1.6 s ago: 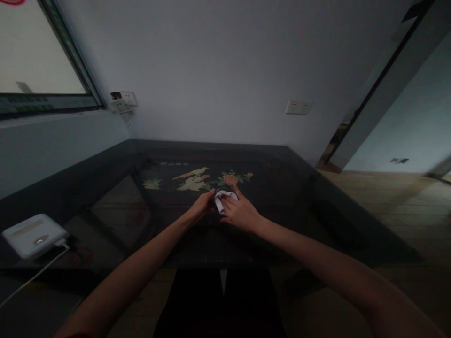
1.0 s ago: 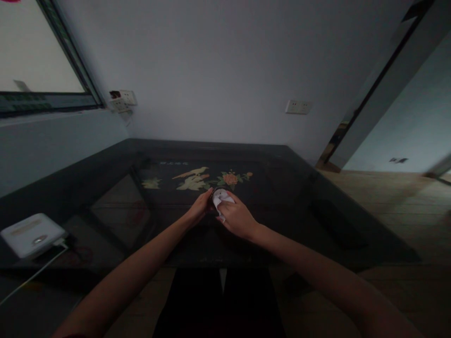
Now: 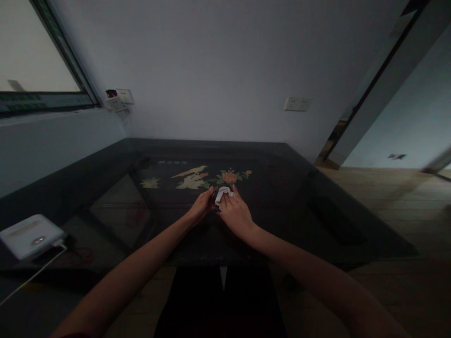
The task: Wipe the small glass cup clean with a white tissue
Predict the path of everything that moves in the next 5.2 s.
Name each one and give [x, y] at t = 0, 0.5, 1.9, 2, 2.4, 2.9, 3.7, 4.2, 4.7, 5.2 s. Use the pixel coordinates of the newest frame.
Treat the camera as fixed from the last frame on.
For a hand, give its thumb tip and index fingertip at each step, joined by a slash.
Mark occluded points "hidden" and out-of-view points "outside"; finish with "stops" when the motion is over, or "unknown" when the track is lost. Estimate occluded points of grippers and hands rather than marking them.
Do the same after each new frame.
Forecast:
small clear glass cup: [221, 196] [220, 196] [220, 197] [221, 196] [218, 194] [216, 192] [221, 204] [219, 200] [218, 193] [213, 188]
white tissue: [222, 195] [219, 197] [219, 196] [221, 195] [218, 192] [216, 191] [225, 207] [220, 197] [221, 195] [242, 184]
left hand: [216, 187]/[223, 193] [214, 188]/[221, 194] [213, 189]/[221, 194] [213, 189]/[221, 194] [211, 185]/[219, 189] [208, 185]/[216, 188] [218, 191]/[222, 203] [215, 189]/[220, 197] [210, 186]/[212, 195] [203, 182]/[214, 181]
right hand: [217, 212]/[219, 196] [219, 209]/[216, 203] [213, 214]/[213, 199] [214, 214]/[215, 197] [210, 209]/[211, 194] [212, 203]/[209, 192] [228, 212]/[228, 215] [218, 214]/[217, 199] [217, 206]/[213, 203] [244, 181]/[244, 178]

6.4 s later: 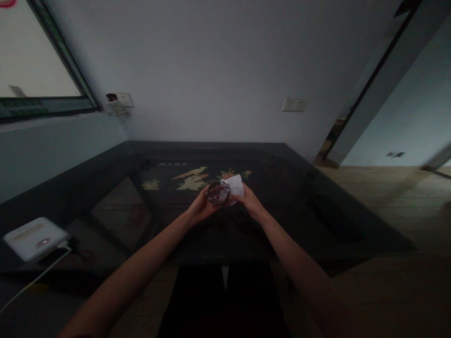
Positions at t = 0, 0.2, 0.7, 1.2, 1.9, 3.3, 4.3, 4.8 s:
small clear glass cup: [218, 193] [221, 194] [219, 193] [224, 194] [232, 192] [230, 190] [227, 195] [231, 192]
white tissue: [235, 187] [235, 189] [234, 188] [224, 195] [212, 192] [218, 180] stops
left hand: [212, 186]/[225, 187] [212, 186]/[223, 187] [209, 186]/[219, 185] [213, 185]/[224, 185] [214, 191]/[207, 176] [215, 193]/[222, 184] [212, 187]/[220, 187] [217, 191]/[225, 188]
right hand: [231, 196]/[231, 183] [232, 196]/[232, 185] [216, 213]/[225, 180] [218, 204]/[225, 180] [224, 206]/[235, 179] [229, 201]/[233, 181] [226, 204]/[229, 186] [229, 195]/[236, 184]

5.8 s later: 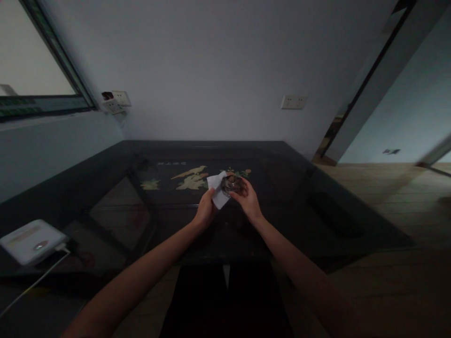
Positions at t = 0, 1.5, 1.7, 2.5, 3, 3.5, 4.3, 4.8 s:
white tissue: [218, 189] [228, 184] [226, 181] [219, 192] [219, 191] [220, 191] [218, 187] [222, 192]
left hand: [214, 188]/[221, 184] [229, 203]/[229, 183] [229, 202]/[232, 184] [218, 190]/[224, 187] [218, 189]/[222, 184] [220, 192]/[224, 186] stops

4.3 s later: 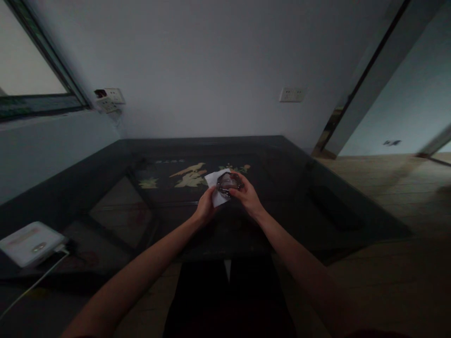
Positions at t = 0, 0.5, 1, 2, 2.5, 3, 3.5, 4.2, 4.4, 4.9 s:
right hand: [229, 191]/[232, 174] [227, 191]/[236, 173] [227, 198]/[229, 179] [227, 192]/[233, 174] [229, 196]/[229, 179] [232, 189]/[235, 175] [226, 191]/[237, 170] [221, 197]/[231, 176] [223, 194]/[233, 173] [230, 187]/[239, 174]

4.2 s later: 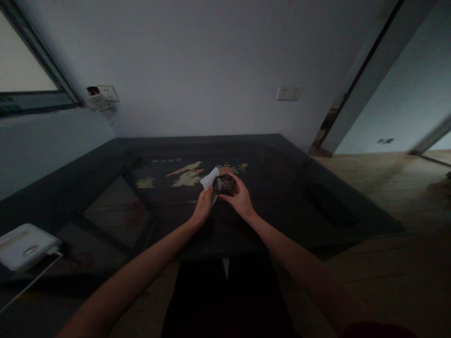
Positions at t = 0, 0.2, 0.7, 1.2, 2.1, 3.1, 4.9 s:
small clear glass cup: [225, 186] [226, 183] [235, 181] [236, 183] [226, 184] stops
white tissue: [211, 179] [212, 182] [223, 181] [224, 181] hidden [212, 185] [210, 180]
left hand: [213, 184]/[218, 182] [212, 184]/[218, 182] [225, 194]/[226, 180] [226, 195]/[229, 178] unknown
right hand: [219, 195]/[228, 174] [221, 193]/[231, 171] [228, 185]/[237, 172] [229, 185]/[237, 175] [223, 192]/[229, 174] [224, 195]/[230, 171] [220, 195]/[232, 171]

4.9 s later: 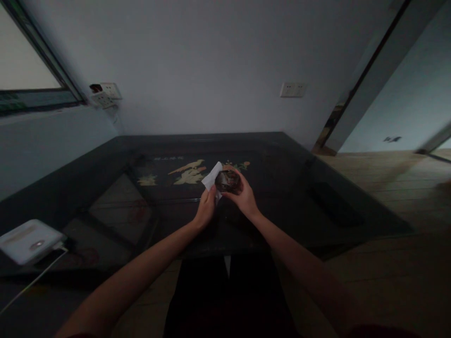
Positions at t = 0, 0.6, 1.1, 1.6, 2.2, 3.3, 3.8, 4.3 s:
right hand: [221, 193]/[234, 169] [221, 200]/[227, 173] [223, 193]/[232, 169] [222, 197]/[229, 173] [224, 193]/[233, 169] [223, 198]/[228, 174] [224, 196]/[229, 173] [222, 202]/[225, 177]

